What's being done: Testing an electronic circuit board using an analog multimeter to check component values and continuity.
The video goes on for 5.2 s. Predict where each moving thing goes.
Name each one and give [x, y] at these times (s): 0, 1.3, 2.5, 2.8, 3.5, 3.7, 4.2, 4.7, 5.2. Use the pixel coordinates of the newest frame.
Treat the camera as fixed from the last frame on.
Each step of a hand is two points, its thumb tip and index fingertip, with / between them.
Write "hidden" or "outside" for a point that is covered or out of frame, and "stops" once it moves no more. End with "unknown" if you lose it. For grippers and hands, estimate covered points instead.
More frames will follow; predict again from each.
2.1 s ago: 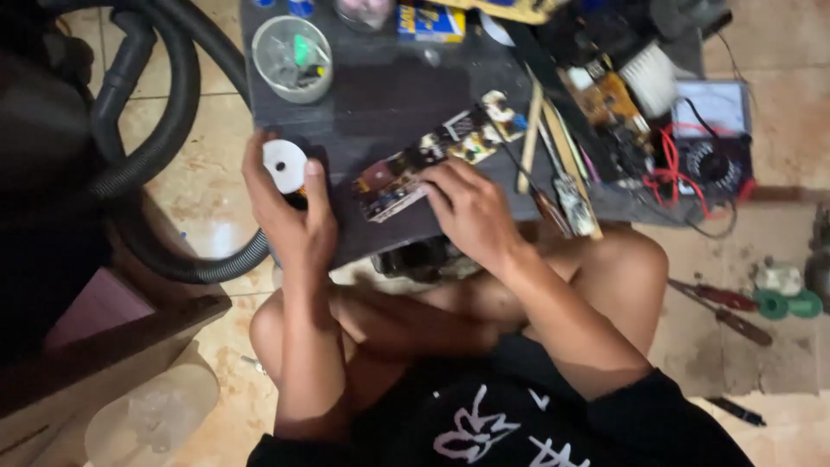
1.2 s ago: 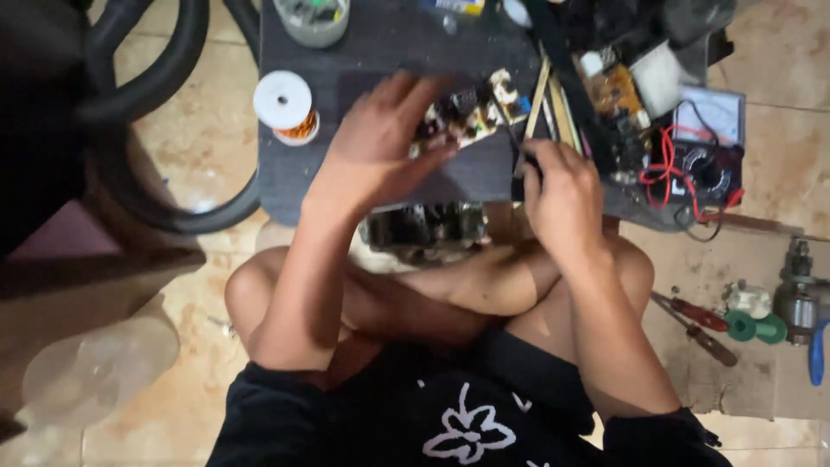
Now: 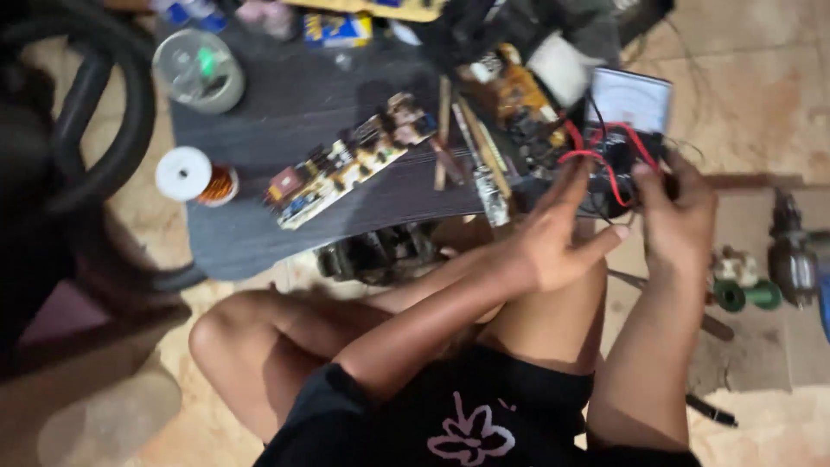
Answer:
analog multimeter: [625, 136] [258, 93] [258, 93] [258, 93] [258, 93] [257, 87] [300, 101] [306, 94] [297, 92]
red test probe with lead: [607, 153] [214, 136] [225, 113] [312, 98] [308, 80] [288, 96] [269, 102] stops
black test probe with lead: [598, 119] hidden [204, 89] [249, 84] [337, 76] [277, 96] [283, 106] stops
left hand: [616, 236]/[585, 162] [247, 171]/[226, 151] [268, 170]/[260, 136] [276, 164]/[252, 129] [292, 147]/[244, 94] [296, 138]/[239, 82] [281, 153]/[267, 113] [291, 154]/[276, 112] [290, 153]/[274, 111]
right hand: [645, 175]/[665, 156] [305, 111]/[284, 76] [321, 197]/[307, 112] [367, 122]/[359, 79] [332, 98]/[327, 73] [350, 121]/[326, 116] [361, 112]/[357, 93] [365, 101]/[373, 93] [360, 117]/[350, 101]

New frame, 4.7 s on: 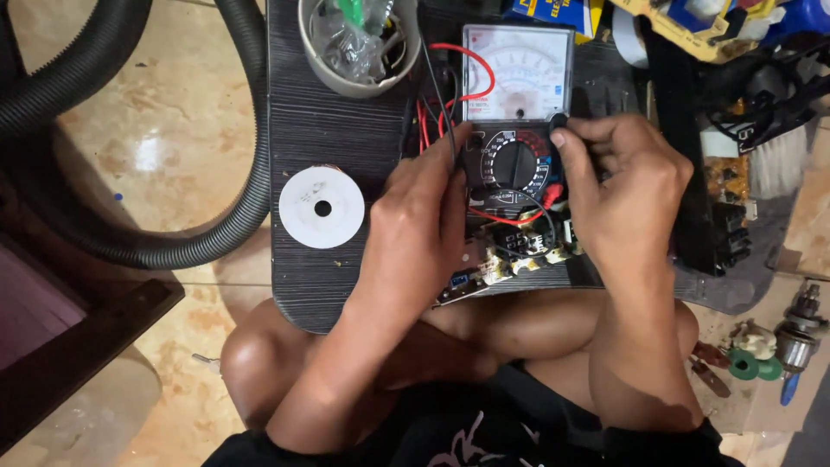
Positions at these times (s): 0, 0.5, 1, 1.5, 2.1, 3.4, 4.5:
red test probe with lead: [444, 97] [444, 97] [444, 97] [444, 97] [444, 97] [444, 97] [645, 165]
black test probe with lead: [434, 91] [434, 91] [434, 91] [434, 91] [434, 91] [446, 156] [385, 158]
left hand: [456, 188]/[464, 130] [457, 187]/[462, 128] [455, 187]/[463, 129] [452, 191]/[459, 132] [457, 194]/[462, 134] [518, 211]/[549, 178] [500, 268]/[550, 214]
right hand: [562, 138]/[579, 134] [555, 162]/[555, 140] [527, 188]/[521, 142] [533, 183]/[525, 128] [523, 187]/[531, 151] [590, 219]/[597, 181] [702, 217]/[713, 197]

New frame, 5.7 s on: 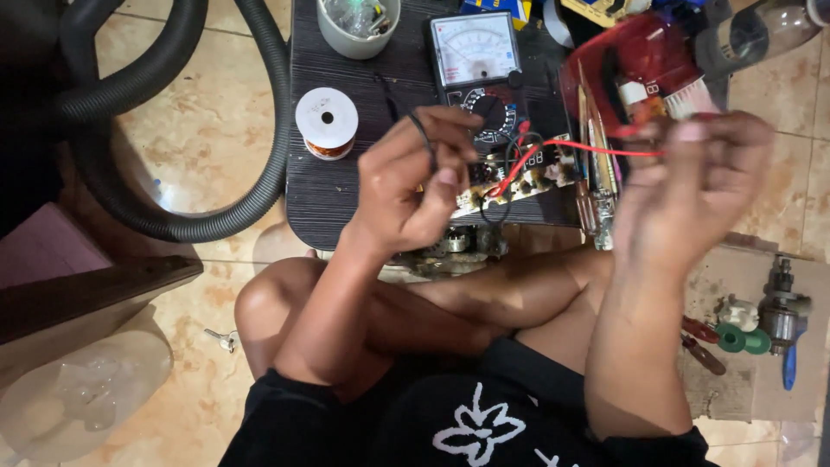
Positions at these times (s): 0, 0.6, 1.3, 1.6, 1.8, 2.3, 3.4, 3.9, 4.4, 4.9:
red test probe with lead: [622, 145] [645, 157] [530, 137] [584, 140] [585, 145] [661, 84] [571, 228] [449, 217] [417, 225] [418, 225]
black test probe with lead: [409, 119] [410, 102] [442, 114] [450, 120] [444, 115] hidden [418, 134] stops
left hand: [458, 170]/[449, 191] [481, 165]/[433, 144] [489, 150]/[452, 127] [461, 133]/[440, 120] [458, 123]/[436, 108] [480, 136]/[463, 70] [558, 259]/[555, 244] [449, 183]/[451, 162] [352, 114]/[392, 66] [370, 121]/[404, 123]
right hand: [684, 127]/[714, 130] [688, 150]/[731, 120] [542, 172]/[543, 167] [593, 196]/[617, 179] [651, 186]/[628, 173] [672, 209]/[668, 150] [547, 252]/[519, 254] [444, 268]/[429, 272] [436, 269]/[436, 292] [467, 244]/[449, 239]

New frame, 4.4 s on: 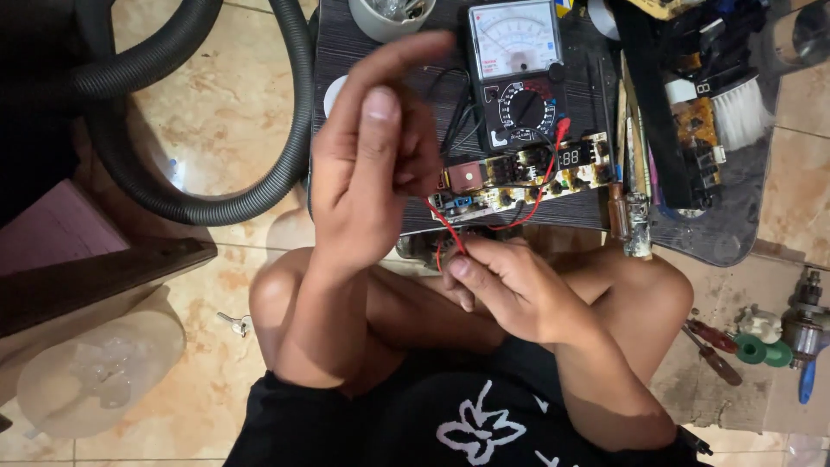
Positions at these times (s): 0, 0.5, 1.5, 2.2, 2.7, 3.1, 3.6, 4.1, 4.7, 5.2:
red test probe with lead: [441, 218] [443, 219] [430, 133] [564, 228] [562, 170] [558, 187] [537, 193] [515, 176] [461, 115] [456, 231]
black test probe with lead: [455, 119] [455, 119] [481, 99] [618, 233] [623, 221] [647, 246] [698, 222] [663, 211] [636, 181] [590, 152]
left hand: [384, 95]/[431, 43] [404, 105]/[440, 109] [469, 138]/[476, 128] [593, 254]/[601, 225] [591, 232]/[582, 227] [580, 248]/[600, 247] [537, 252]/[544, 240] [508, 238]/[506, 222] [458, 132]/[469, 100] [449, 149]/[483, 105]
right hand: [458, 265]/[455, 289] [492, 241]/[473, 234] [483, 114]/[477, 76] [608, 246]/[613, 224] [583, 322]/[622, 255] [608, 241]/[626, 208] [650, 193]/[630, 162] [623, 179]/[607, 159] [600, 141]/[575, 106] [536, 138]/[548, 112]

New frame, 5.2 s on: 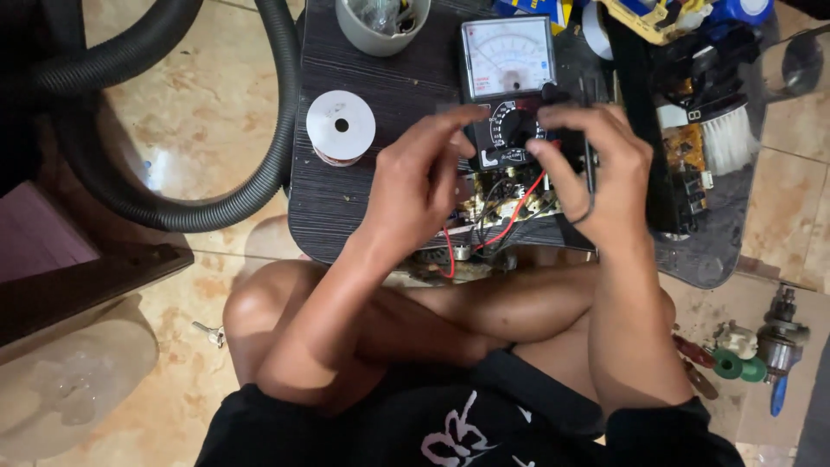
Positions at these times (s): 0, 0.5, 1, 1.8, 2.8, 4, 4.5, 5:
red test probe with lead: [449, 240] [464, 119] [473, 130] [473, 122] [495, 142] [479, 156] [484, 161] [471, 175]
black test probe with lead: [589, 169] [569, 165] [559, 148] [613, 161] [628, 233] [606, 205] [593, 207] [587, 197]
left hand: [444, 156]/[480, 113] [462, 150]/[492, 129] [480, 155]/[491, 142] [475, 155]/[489, 137] [484, 147]/[507, 138] [480, 169]/[482, 158] [481, 171]/[484, 163] [461, 190]/[466, 177]
right hand: [532, 147]/[545, 121] [520, 131]/[533, 131] [518, 129]/[531, 122] [622, 135]/[609, 90] [651, 221]/[636, 213] [646, 222]/[612, 202] [630, 203]/[601, 202] [629, 191]/[593, 190]

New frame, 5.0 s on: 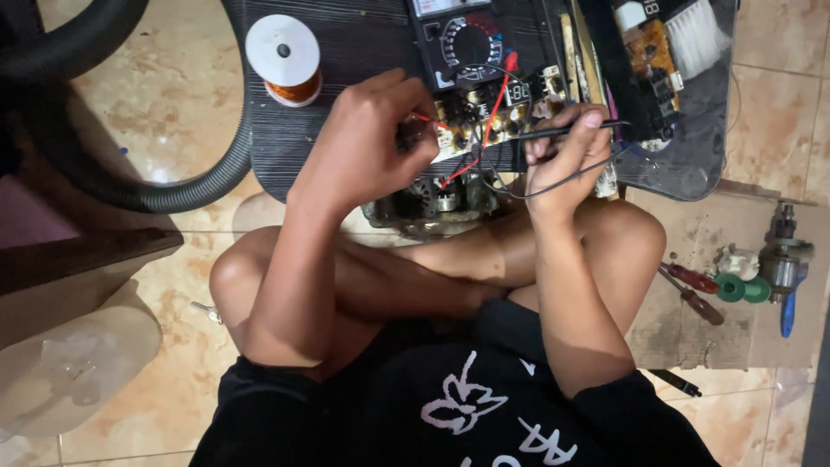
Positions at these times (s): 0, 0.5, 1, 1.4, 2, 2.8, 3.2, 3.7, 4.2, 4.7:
red test probe with lead: [428, 121] [397, 119] [381, 134] [383, 140] stops
black test probe with lead: [558, 131] [556, 132] [519, 154] [493, 158] [487, 158] [484, 159] stops
left hand: [420, 138]/[423, 124] [408, 127]/[395, 121] [385, 148]/[382, 139] [392, 153]/[388, 145] [391, 162]/[393, 150] [389, 159]/[382, 145] [390, 156]/[383, 147] [391, 162]/[386, 151] [390, 157]/[382, 147] [392, 161]/[389, 150]
right hand: [599, 116]/[564, 124] [606, 118]/[570, 124] [514, 163]/[517, 140] [484, 159]/[480, 148] [476, 160]/[471, 151] [471, 162]/[469, 152] [471, 162]/[468, 151] stops

